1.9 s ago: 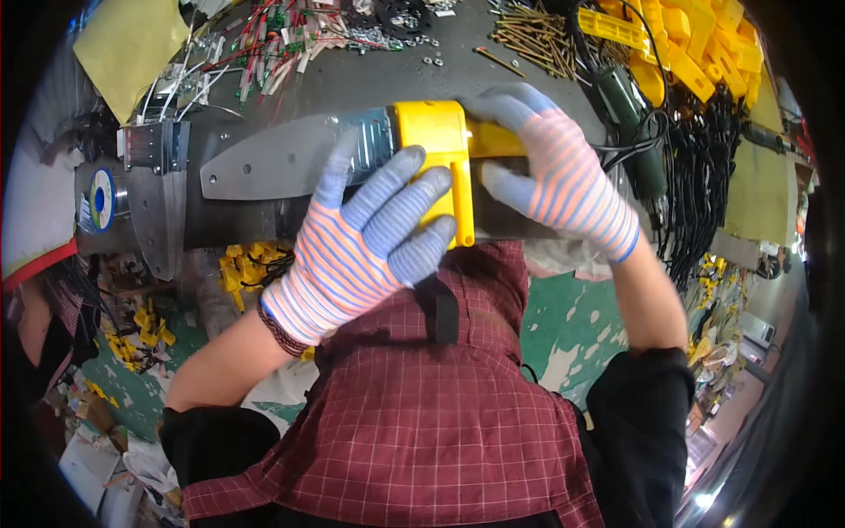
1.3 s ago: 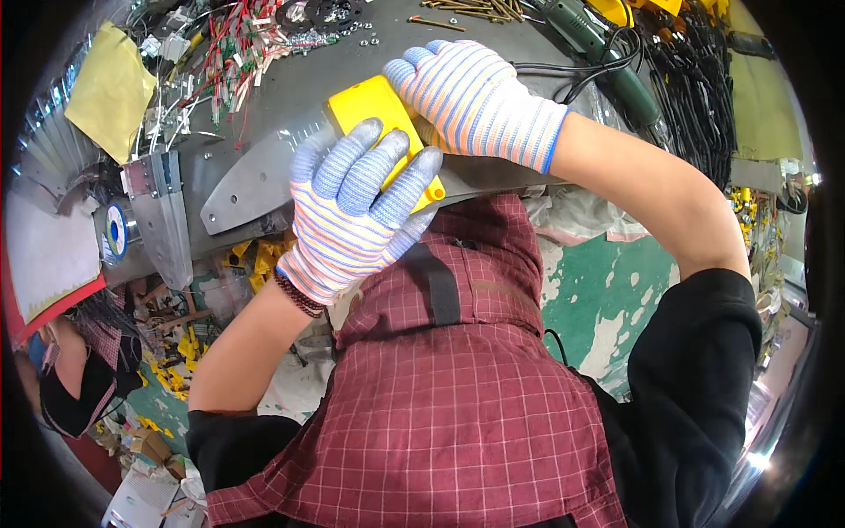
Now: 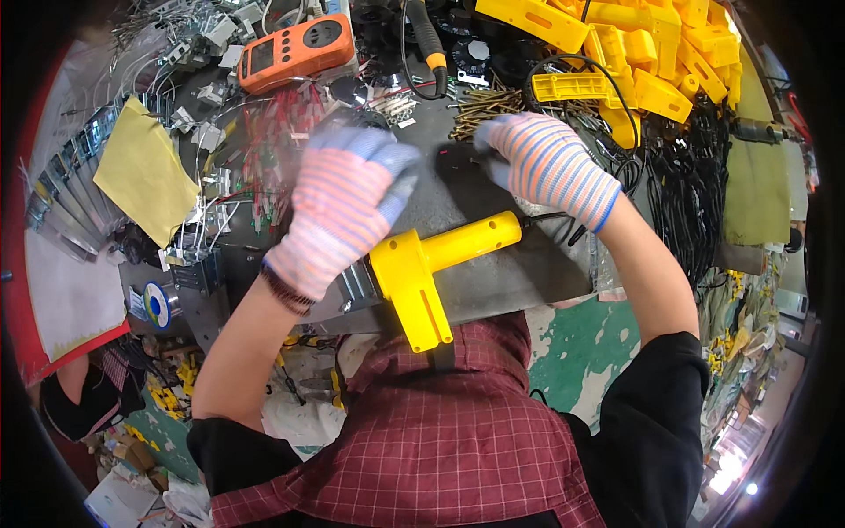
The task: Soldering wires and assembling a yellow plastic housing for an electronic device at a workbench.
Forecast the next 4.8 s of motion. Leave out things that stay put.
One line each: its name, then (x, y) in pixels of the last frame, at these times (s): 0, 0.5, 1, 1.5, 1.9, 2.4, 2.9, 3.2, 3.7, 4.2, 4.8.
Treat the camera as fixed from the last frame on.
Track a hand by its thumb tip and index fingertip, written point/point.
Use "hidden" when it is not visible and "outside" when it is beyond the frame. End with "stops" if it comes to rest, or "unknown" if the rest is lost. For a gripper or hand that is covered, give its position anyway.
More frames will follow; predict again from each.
small silver screws: hidden hidden hidden hidden hidden hidden hidden hidden (475, 303) (442, 224) hidden
left hand: (412, 181)/(410, 159) (406, 118)/(396, 102) (401, 116)/(398, 99) (382, 154)/(384, 142) (354, 175)/(354, 159) (366, 134)/(370, 129) (341, 156)/(343, 142) (391, 342)/(391, 331) (418, 354)/(427, 344) (420, 353)/(428, 348) (413, 363)/(420, 353)
right hand: (493, 163)/(494, 151) (465, 118)/(451, 100) (464, 93)/(464, 74) (456, 87)/(457, 73) (443, 103)/(447, 80) (442, 103)/(454, 85) (489, 309)/(490, 297) (463, 343)/(466, 331) (471, 321)/(476, 303) (395, 243)/(407, 231) (472, 128)/(478, 115)

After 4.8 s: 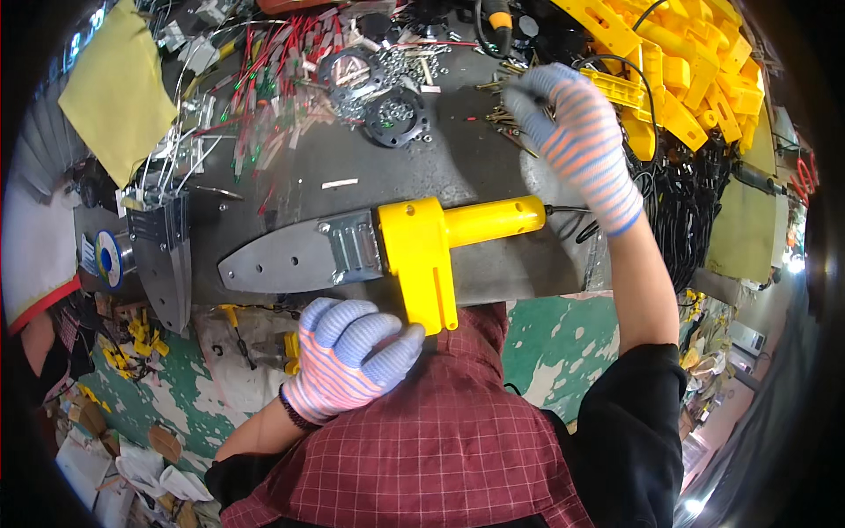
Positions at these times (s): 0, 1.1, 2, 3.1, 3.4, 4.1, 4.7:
yellow pipe welder with metal plate: (409, 240) (389, 238) (400, 239) (449, 249) (449, 249) (449, 249) (454, 258)
left hand: (401, 347)/(414, 338) (402, 105)/(398, 79) (439, 63)/(441, 46) (460, 169)/(470, 148) (478, 118)/(489, 110) (430, 173)/(441, 143) (468, 226)/(454, 201)
right hand: (509, 100)/(516, 89) (486, 55)/(479, 44) (518, 254)/(535, 236) (529, 166)/(527, 151) (533, 166)/(527, 153) (483, 271)/(492, 243) (464, 282)/(466, 259)

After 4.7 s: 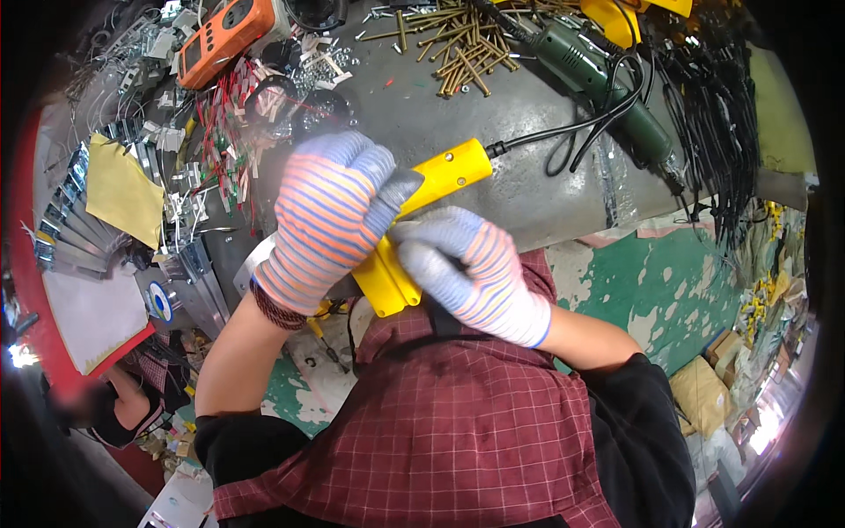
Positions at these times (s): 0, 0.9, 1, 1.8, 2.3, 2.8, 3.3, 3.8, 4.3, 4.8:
yellow pipe welder with metal plate: (383, 231) (380, 221) (379, 220) (364, 217) (362, 221) (366, 222) (356, 223) (369, 220) (366, 220) (324, 183)
green electric screwdriver: (605, 95) (605, 95) (605, 95) (594, 37) (562, 83) (462, 174) (508, 251) (193, 226) (193, 243) (430, 433)
left hand: (411, 191)/(388, 172) (440, 205)/(420, 145) (441, 205)/(420, 145) (453, 202)/(427, 153) (453, 219)/(433, 164) (448, 204)/(432, 146) (448, 198)/(432, 144) (412, 304)/(404, 277) (413, 300)/(404, 278) (399, 244)/(374, 197)
right hand: (412, 251)/(412, 227) (583, 170)/(584, 123) (588, 148)/(585, 95) (534, 62)/(528, 47) (474, 35)/(491, 63) (509, 311)/outside (498, 261)/(430, 112) (182, 258)/outside (302, 295)/(261, 214) (516, 429)/(402, 323)

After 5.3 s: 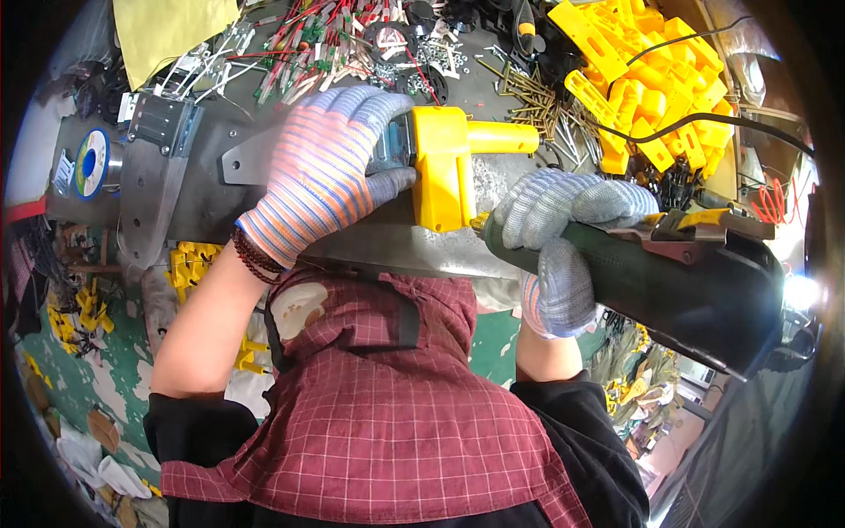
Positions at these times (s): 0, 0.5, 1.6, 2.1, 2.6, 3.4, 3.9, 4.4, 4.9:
yellow pipe welder with metal plate: (436, 145) (433, 145) (425, 210) stops
green electric screwdriver: (640, 275) (618, 326) (632, 225) (581, 202) (579, 203) (575, 198) (574, 194) (578, 195) (575, 188)
left hand: (396, 173)/(407, 102) (400, 172)/(413, 102) (393, 243)/(397, 165) (392, 254)/(399, 173) (394, 256)/(397, 173) (399, 255)/(399, 172) stops
right hand: (550, 284)/(593, 203) (566, 361)/(591, 246) (706, 210)/(675, 151) (637, 191)/(610, 161) (636, 192)/(613, 165) (614, 181)/(605, 168) (618, 177)/(609, 165) (617, 178)/(609, 164) (614, 172)/(606, 160)

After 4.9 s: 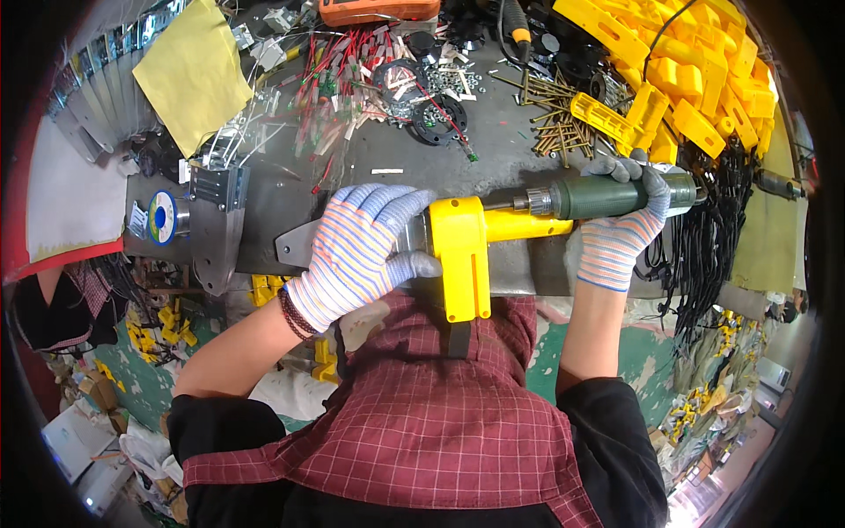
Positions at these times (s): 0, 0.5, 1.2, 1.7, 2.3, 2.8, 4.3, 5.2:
green electric screwdriver: (614, 194) (629, 240) (619, 242) (617, 242) (623, 239) (661, 169) (714, 240) (714, 240)
yellow sticker sheet: (193, 75) (193, 75) (193, 75) (193, 75) (193, 75) (193, 75) (400, 106) (431, 146)
round green sticker: hidden hidden hidden hidden hidden hidden (233, 57) (392, 66)
left hand: (438, 273)/(427, 196) (420, 266)/(406, 199) (419, 258)/(405, 201) unknown
right hand: (651, 170)/(643, 157) (686, 221)/(664, 191) (663, 224)/(653, 203) (660, 224)/(653, 218) (668, 214)/(655, 196) (653, 197)/(672, 159) (499, 103)/(458, 59) (408, 113)/(415, 53)

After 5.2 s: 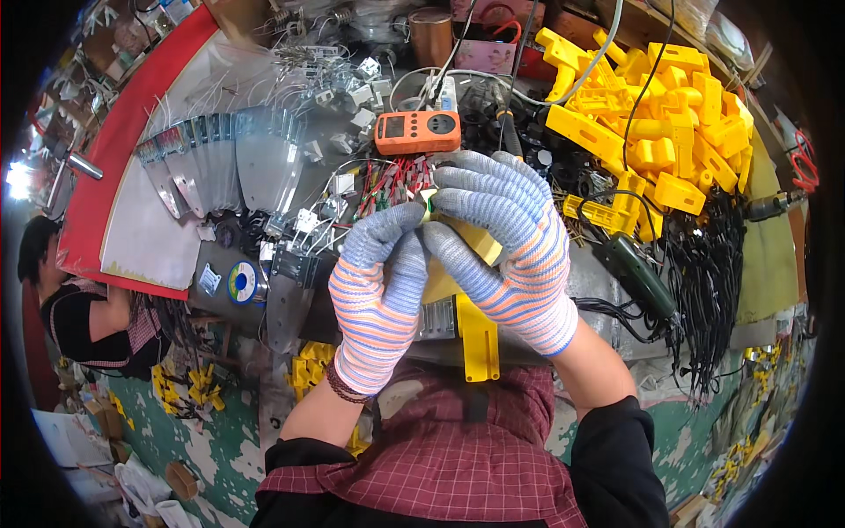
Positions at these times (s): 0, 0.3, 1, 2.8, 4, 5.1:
yellow pipe welder with metal plate: (474, 318) (474, 318) (474, 318) (264, 460) hidden hidden
yellow sticker sheet: (456, 251) (444, 257) (346, 201) (346, 201) (346, 201) (406, 217)
metal heating plate with white leads: (288, 298) (288, 298) (288, 298) (288, 298) (288, 298) (428, 330)
left hand: (412, 244)/(412, 214) (421, 245)/(419, 218) (401, 236)/(374, 192) (135, 502)/(150, 505) (275, 411)/(276, 403) (423, 358)/(423, 330)
right hand: (440, 233)/(442, 203) (444, 238)/(446, 215) (514, 341)/(518, 332) (553, 315)/(547, 299) (536, 332)/(533, 318) (452, 251)/(464, 225)

